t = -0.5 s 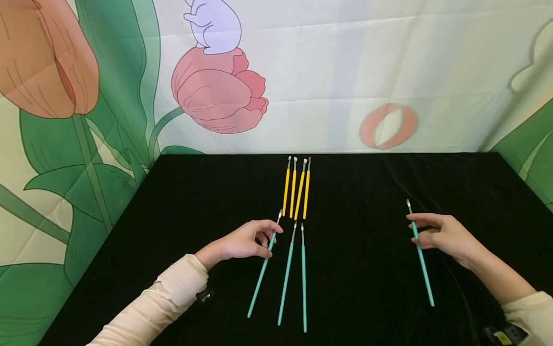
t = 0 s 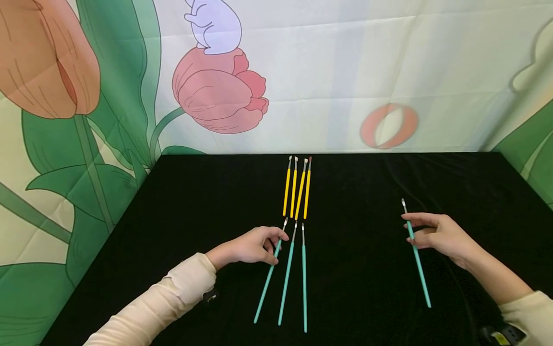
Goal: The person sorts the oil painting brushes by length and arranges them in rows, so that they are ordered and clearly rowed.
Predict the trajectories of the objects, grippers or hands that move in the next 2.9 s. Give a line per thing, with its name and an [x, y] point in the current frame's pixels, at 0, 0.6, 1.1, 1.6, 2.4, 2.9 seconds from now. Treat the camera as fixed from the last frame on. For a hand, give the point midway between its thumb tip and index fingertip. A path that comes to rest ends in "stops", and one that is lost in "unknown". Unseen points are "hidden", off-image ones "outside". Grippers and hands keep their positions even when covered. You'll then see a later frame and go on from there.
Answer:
long teal paintbrush: [416, 253] [399, 254] [381, 256] [371, 264] [353, 271] [343, 276]
right hand: [398, 221] [380, 223] [364, 225] [356, 232] [339, 240] [330, 243]

